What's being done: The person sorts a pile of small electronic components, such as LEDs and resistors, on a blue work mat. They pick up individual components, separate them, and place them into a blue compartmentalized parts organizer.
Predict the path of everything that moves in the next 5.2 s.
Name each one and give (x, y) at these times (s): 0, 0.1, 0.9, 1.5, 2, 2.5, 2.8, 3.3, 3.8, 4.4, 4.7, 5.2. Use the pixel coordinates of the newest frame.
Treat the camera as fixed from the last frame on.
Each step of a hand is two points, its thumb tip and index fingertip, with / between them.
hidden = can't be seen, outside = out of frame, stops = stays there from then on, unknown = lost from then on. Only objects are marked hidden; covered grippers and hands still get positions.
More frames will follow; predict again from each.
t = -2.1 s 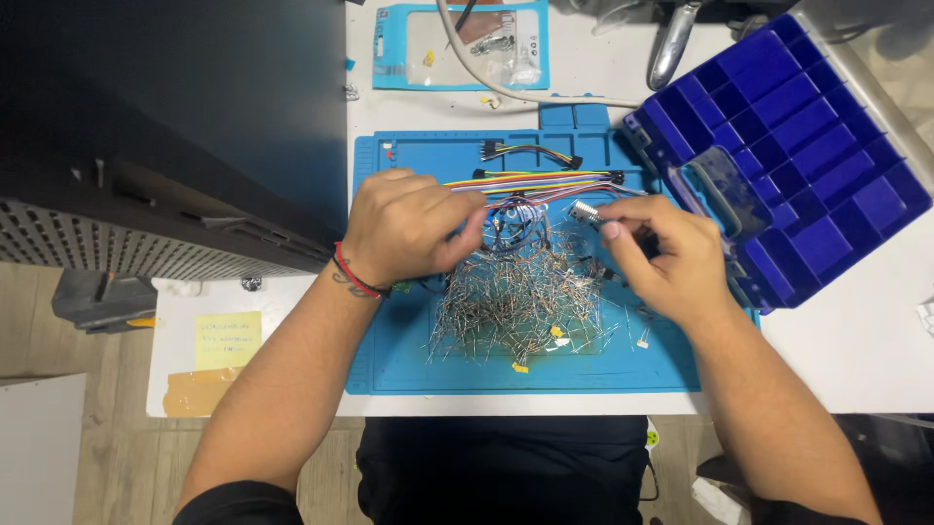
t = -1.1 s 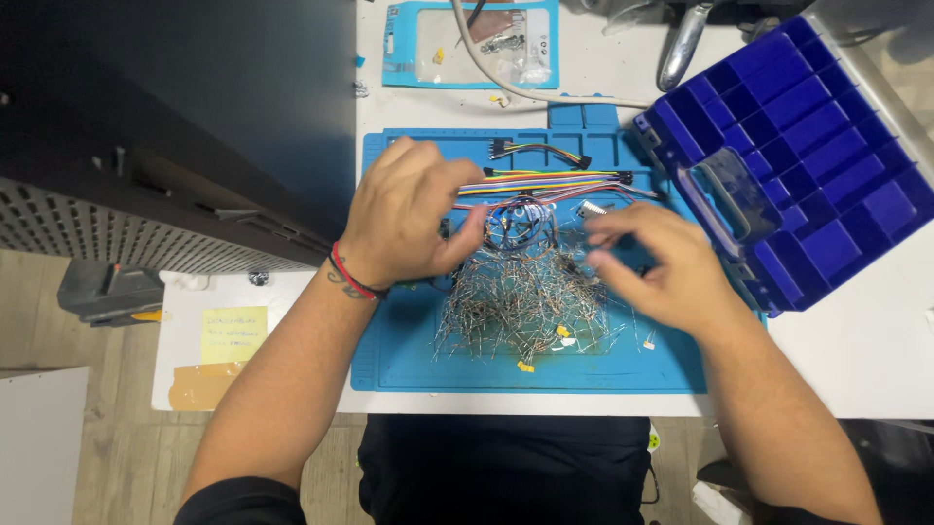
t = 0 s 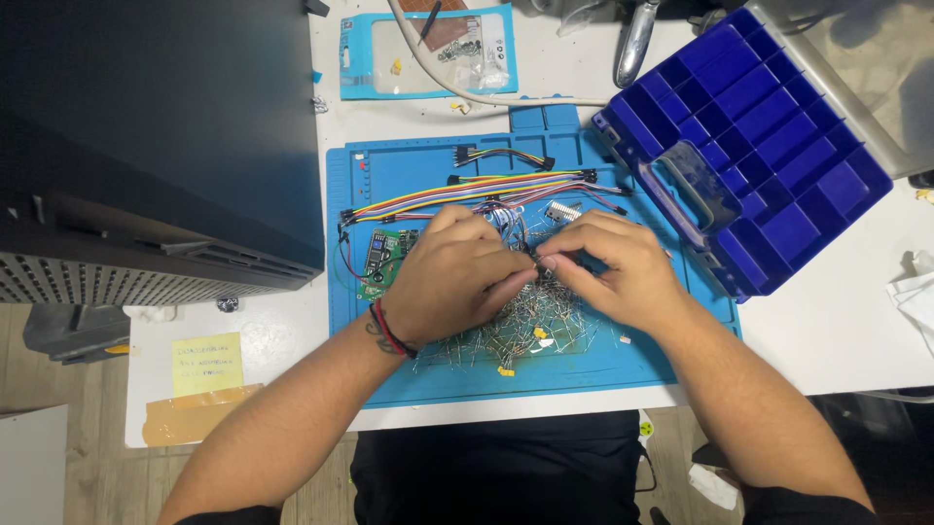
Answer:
left hand: (531, 273)/(530, 265) (531, 271)/(530, 262) (532, 277)/(535, 274) (526, 270)/(538, 262) (534, 269)/(538, 265) (535, 278)/(539, 276) (537, 278)/(539, 278) (533, 272)/(547, 269) (534, 279)/(547, 278) (530, 266)/(538, 265) (530, 266)/(539, 262) (533, 268)/(548, 264)
right hand: (543, 256)/(538, 255) (540, 259)/(538, 254) (541, 270)/(535, 271) (543, 261)/(542, 259) (547, 263)/(545, 265) (542, 273)/(544, 270) (548, 269)/(551, 265) (542, 265)/(545, 270) (545, 266)/(547, 274) (562, 254)/(560, 257) (543, 270)/(555, 251) (549, 254)/(546, 260)

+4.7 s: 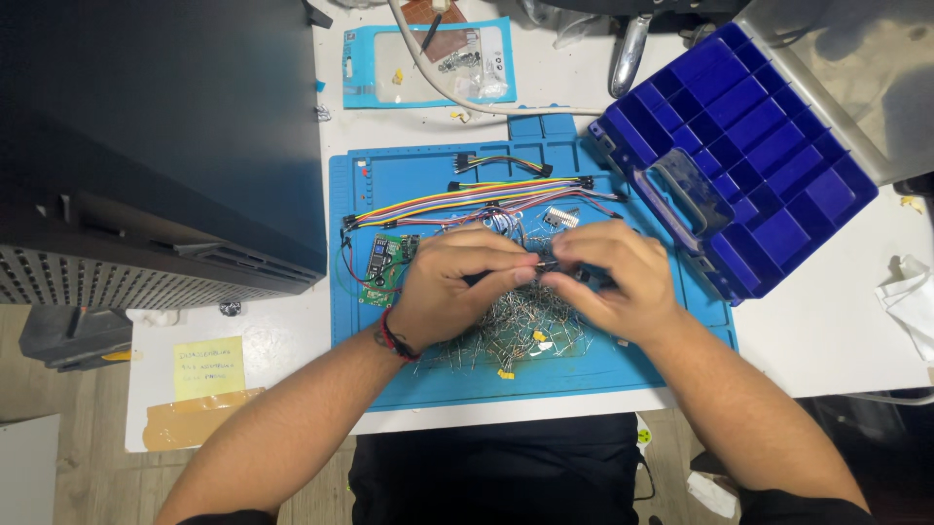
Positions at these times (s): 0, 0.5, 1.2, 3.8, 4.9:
thin single resistor: (546, 264) (542, 264) (541, 264) (532, 259) (557, 226)
right hand: (542, 273)/(553, 254) (548, 258)/(544, 263) (546, 255)/(544, 262) (547, 259)/(556, 219) (568, 227)/(574, 225)

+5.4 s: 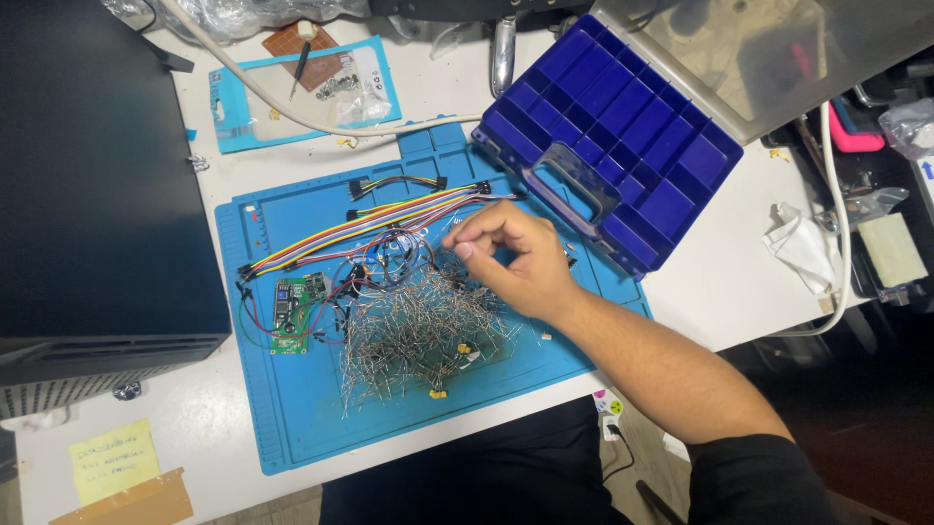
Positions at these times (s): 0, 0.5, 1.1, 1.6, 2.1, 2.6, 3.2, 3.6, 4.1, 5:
thin single resistor: (448, 246) (454, 250) (434, 277) (430, 285) (434, 279) (444, 291) (514, 266) (673, 125) hidden hidden
right hand: (458, 244)/(462, 241) (462, 250)/(467, 213) (445, 279)/(445, 255) (432, 286)/(437, 286) (440, 276)/(443, 279) (443, 284)/(450, 283) (524, 234)/(537, 238) (697, 93)/(724, 76) (732, 103)/(738, 83) (416, 397)/(418, 379)

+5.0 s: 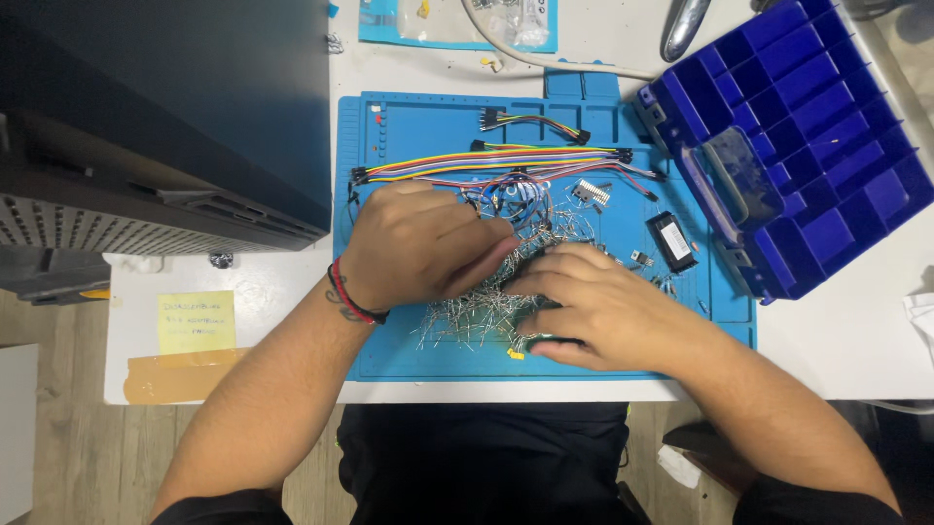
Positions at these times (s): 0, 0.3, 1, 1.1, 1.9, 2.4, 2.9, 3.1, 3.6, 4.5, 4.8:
resistor bunch with wide yellow tape: (515, 354) (515, 354) (591, 260) (593, 256) (587, 256) (587, 239) (577, 241) (565, 237) (579, 234) (578, 256) (581, 254)
resistor bunch with small yellow tape: hidden hidden (541, 254) (540, 249) (526, 240) (518, 233) (521, 236) (523, 236) (510, 232) hidden hidden
left hand: (511, 238)/(504, 233) (523, 245)/(514, 239) (561, 265)/(575, 239) (558, 260)/(571, 238) (539, 239)/(556, 231) (534, 236)/(544, 205) (534, 241)/(551, 219) (534, 239)/(553, 220) (535, 233)/(543, 225) (533, 239)/(555, 228) (545, 251)/(564, 238)
right hand: (520, 349)/(520, 330) (515, 340)/(525, 331) (565, 255)/(566, 245) (563, 258)/(567, 236) (559, 260)/(574, 223) (565, 240)/(568, 229) (561, 241)/(562, 235) (567, 232)/(569, 230) (589, 211)/(588, 204) (571, 230)/(573, 220) (573, 227)/(575, 221)

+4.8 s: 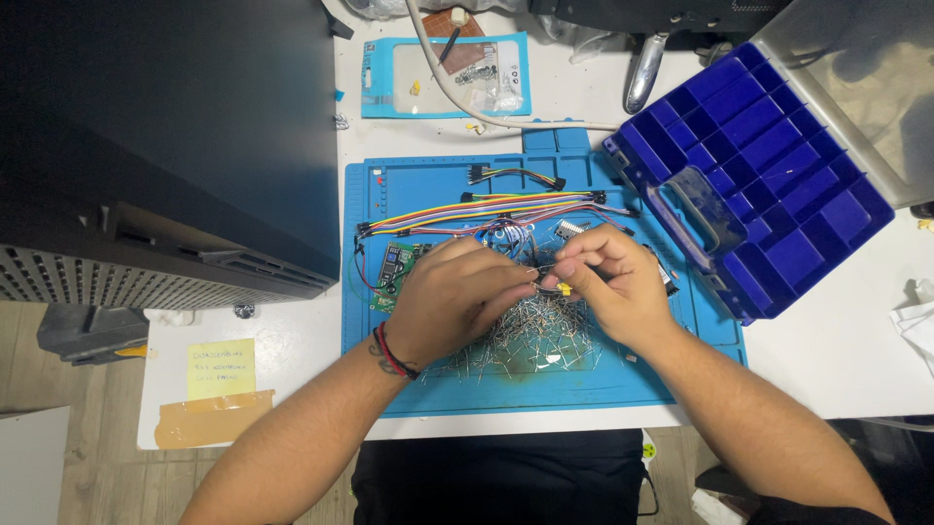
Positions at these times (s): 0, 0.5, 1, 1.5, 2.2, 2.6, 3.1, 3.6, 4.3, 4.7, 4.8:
resistor bunch with wide yellow tape: (565, 289) (561, 289) (575, 317) (555, 270) (564, 290) (575, 273) (562, 274) stops
left hand: (526, 287)/(541, 275) (517, 286)/(543, 283) (529, 305)/(544, 309) (516, 276)/(524, 254) (523, 278)/(533, 267) (522, 285)/(544, 272) (521, 279)/(536, 265) (511, 273)/(529, 266) (523, 283)/(534, 268) (515, 278)/(531, 270) (514, 280)/(534, 271)
right hand: (552, 265)/(555, 259) (557, 263)/(561, 259) (577, 248)/(578, 249) (545, 281)/(550, 242) (536, 285)/(535, 281) (552, 268)/(552, 267) (538, 274)/(539, 268) (537, 279)/(533, 264) (545, 270)/(545, 266) (539, 276)/(537, 255) (536, 276)/(533, 258)

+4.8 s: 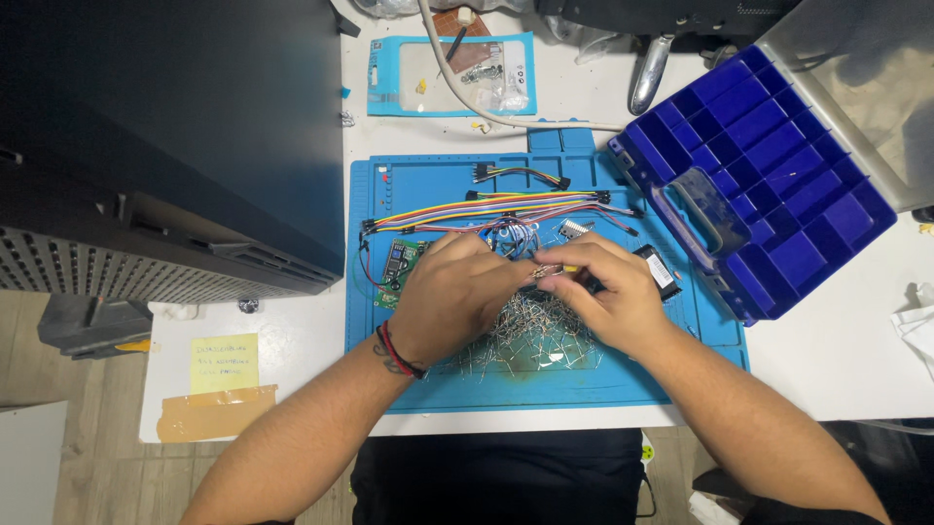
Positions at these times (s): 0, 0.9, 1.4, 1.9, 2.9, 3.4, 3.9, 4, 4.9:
resistor bunch with wide yellow tape: (571, 268) (539, 271) (563, 245) (774, 142) (792, 143) stops
resistor bunch with small yellow tape: hidden hidden (559, 245) (771, 145) (796, 151) stops
left hand: (519, 277)/(539, 267) (521, 271)/(533, 266) (535, 283)/(537, 238) (533, 279)/(528, 259) (488, 257)/(510, 264) (491, 271)/(501, 288) (493, 264)/(505, 284) (495, 265)/(508, 282) (527, 291)/(528, 275)
right hand: (541, 273)/(539, 255) (541, 266)/(537, 264) (602, 232)/(602, 237) (828, 132)/(822, 134) (538, 277)/(541, 272) (532, 294)/(537, 295) (530, 297)/(533, 292) (531, 300)/(533, 293) (543, 278)/(544, 278)

